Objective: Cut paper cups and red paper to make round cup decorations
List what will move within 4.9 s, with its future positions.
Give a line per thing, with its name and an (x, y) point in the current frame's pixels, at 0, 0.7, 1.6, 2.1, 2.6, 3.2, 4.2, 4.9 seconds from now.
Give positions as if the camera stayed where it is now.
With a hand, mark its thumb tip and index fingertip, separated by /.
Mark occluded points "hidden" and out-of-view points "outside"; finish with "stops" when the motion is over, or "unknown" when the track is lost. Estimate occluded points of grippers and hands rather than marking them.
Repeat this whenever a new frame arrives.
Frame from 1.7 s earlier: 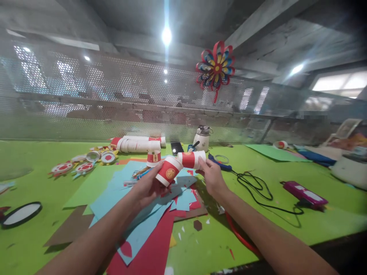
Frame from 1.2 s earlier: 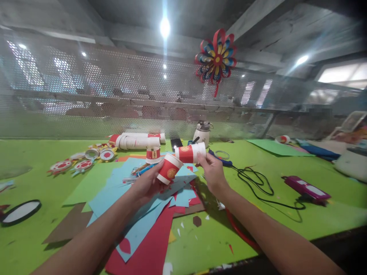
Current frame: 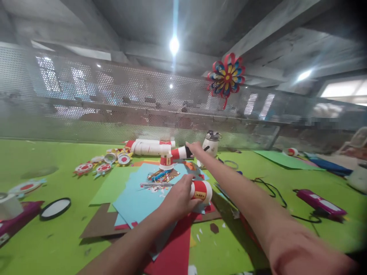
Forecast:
red and white paper cup: (201, 192) (190, 182) (180, 164) (183, 171) (203, 184) (199, 178) (199, 179) (171, 158)
short stack of red and white paper cups: (191, 154) (182, 155) stops
large scissors with red and yellow handles: (240, 214) (240, 214) (258, 199) (224, 174) (233, 175) (230, 180) (234, 179) (223, 192)
left hand: (197, 201)/(197, 181) (195, 181)/(185, 165) (182, 163)/(180, 155) (186, 169)/(182, 163) (203, 193)/(203, 173) (202, 186)/(195, 171) (201, 181)/(194, 166) (169, 153)/(168, 149)

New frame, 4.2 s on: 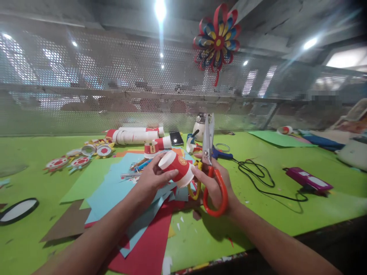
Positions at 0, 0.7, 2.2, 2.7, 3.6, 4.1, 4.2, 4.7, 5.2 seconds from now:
red and white paper cup: (177, 168) (145, 146) (155, 153) stops
large scissors with red and yellow handles: (209, 168) (199, 182) (195, 184) (195, 184) (197, 186) stops
left hand: (178, 170)/(174, 153) (140, 141)/(142, 136) (152, 149)/(156, 143) (152, 149)/(156, 143) (153, 150)/(158, 143) (152, 149)/(156, 142) (152, 149)/(157, 142) (153, 150)/(159, 144) (154, 150)/(160, 144)
right hand: (195, 168)/(196, 157) (190, 186)/(191, 188) (186, 188)/(182, 188) (185, 188)/(181, 188) (187, 184)/(181, 185) (184, 184)/(183, 189) (184, 185)/(182, 187) (186, 184)/(179, 186) (183, 187)/(183, 190)

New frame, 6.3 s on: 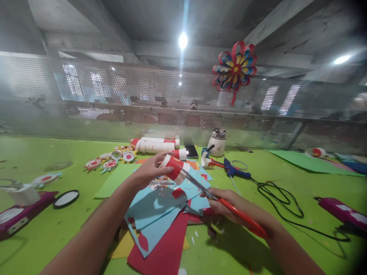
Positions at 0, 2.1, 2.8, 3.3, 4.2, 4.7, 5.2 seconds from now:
red and white paper cup: (175, 168) hidden (180, 162) (180, 161) (184, 161) stops
large scissors with red and yellow handles: (218, 200) (216, 192) (215, 195) (214, 194) (216, 196) stops
right hand: (209, 203)/(208, 208) (211, 194)/(209, 178) (216, 193)/(208, 181) (217, 193)/(207, 181) (209, 195)/(204, 185) (209, 196)/(203, 189) (206, 197)/(203, 192)

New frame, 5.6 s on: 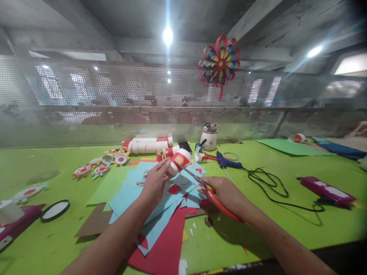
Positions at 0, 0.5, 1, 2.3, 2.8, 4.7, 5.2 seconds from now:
left hand: (172, 162)/(173, 158) (175, 163)/(174, 163) (174, 163)/(173, 161) (178, 165)/(175, 157) (175, 164)/(174, 162) (176, 164)/(170, 161) (178, 166)/(172, 167)

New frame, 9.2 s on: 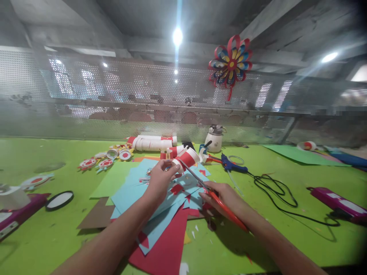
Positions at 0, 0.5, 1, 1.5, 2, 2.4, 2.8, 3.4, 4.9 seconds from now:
red and white paper cup: (186, 160) (187, 161) (186, 162) (183, 162) (185, 162) (182, 161) (184, 161) (187, 164) (172, 172)
left hand: (181, 164)/(175, 162) (182, 165)/(176, 163) (183, 166)/(176, 164) (182, 167)/(176, 164) (183, 170)/(177, 164) (180, 165)/(175, 163) (183, 170)/(177, 162) (184, 169)/(178, 161) (156, 153)/(155, 153)
right hand: (202, 193)/(203, 199) (200, 197)/(201, 200) (199, 196)/(200, 199) (200, 196)/(200, 202) (201, 195)/(203, 201) (201, 196)/(201, 200) (201, 196)/(204, 201) (203, 195)/(206, 202) (208, 189)/(211, 182)

